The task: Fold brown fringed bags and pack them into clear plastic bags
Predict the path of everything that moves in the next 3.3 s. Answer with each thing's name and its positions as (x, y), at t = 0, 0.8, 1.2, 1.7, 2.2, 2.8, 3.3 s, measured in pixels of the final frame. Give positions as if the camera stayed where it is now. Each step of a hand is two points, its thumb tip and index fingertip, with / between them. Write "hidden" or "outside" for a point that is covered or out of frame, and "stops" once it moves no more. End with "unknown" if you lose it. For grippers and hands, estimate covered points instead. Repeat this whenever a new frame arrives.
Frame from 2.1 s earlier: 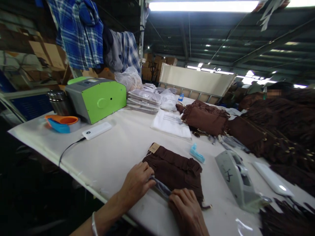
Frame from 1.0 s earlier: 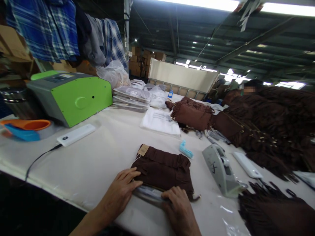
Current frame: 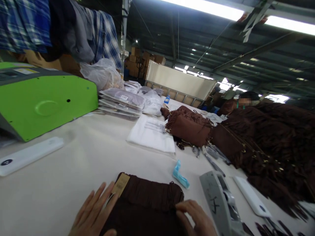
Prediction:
brown fringed bag with tag and strap: (145, 211) (139, 215) stops
light blue face mask: (180, 176) (182, 215) (185, 235) outside outside outside outside
left hand: (115, 231)/(118, 198) (174, 234)/(185, 208) outside outside outside outside outside

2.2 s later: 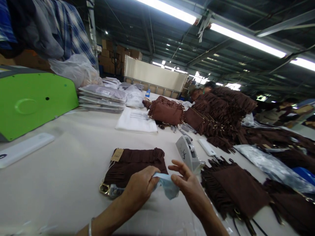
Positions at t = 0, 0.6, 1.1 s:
light blue face mask: (166, 184) (170, 178) (164, 179)
left hand: (157, 176)/(161, 176) (163, 179)/(165, 177) (161, 178)/(162, 170)
right hand: (174, 173)/(173, 163) (167, 179)/(159, 175) (168, 175)/(165, 176)

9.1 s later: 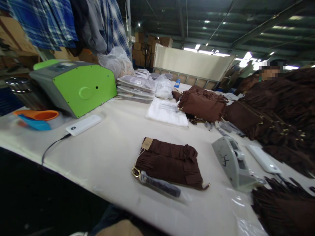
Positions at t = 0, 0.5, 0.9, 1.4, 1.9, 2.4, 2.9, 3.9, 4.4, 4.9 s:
brown fringed bag with tag and strap: (169, 164) (169, 164) (169, 164) (169, 165) (165, 163) (171, 162) (170, 157) stops

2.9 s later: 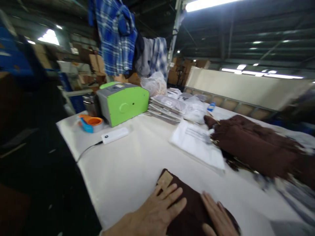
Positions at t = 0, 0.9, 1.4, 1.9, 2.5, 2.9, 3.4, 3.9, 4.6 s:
small clear plastic pouch: hidden outside hidden hidden hidden outside outside (183, 204) (187, 205)
left hand: outside/(186, 202) outside/(189, 220) outside unknown
right hand: (201, 220)/(202, 196) outside unknown

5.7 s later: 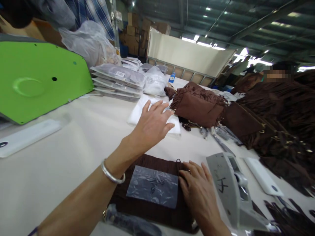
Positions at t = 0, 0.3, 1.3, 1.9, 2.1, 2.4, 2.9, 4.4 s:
left hand: (172, 123)/(173, 114) (165, 103)/(168, 98) (162, 110)/(164, 106) (179, 143)/(184, 139) (188, 180)/(193, 166) (187, 202)/(194, 178) (150, 124)/(151, 125) (154, 123)/(154, 122)
right hand: (184, 174)/(179, 171) (184, 176)/(181, 176) (178, 168)/(180, 175) (182, 177)/(185, 187) (193, 172)/(195, 178) (199, 163)/(200, 154) (165, 131)/(162, 127) (159, 125)/(160, 128)

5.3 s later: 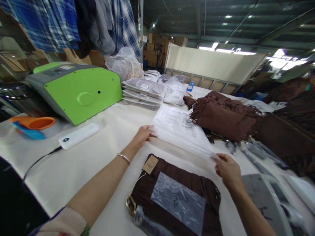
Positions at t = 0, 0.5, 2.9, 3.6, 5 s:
brown fringed bag with tag and strap: (175, 202) (175, 202) (175, 201) (168, 181) (164, 178)
small clear plastic pouch: (178, 201) (178, 201) (174, 198) (166, 181) (163, 176)
large clear printed plastic bag: (181, 133) (185, 134) (173, 189) (160, 206) (170, 201)
left hand: (156, 126)/(155, 129) (164, 139)/(158, 144) (134, 186)/(136, 190) outside (203, 213)/(203, 213)
right hand: (213, 156)/(218, 157) (212, 167)/(221, 169) outside (210, 223)/(214, 219) (218, 235)/outside

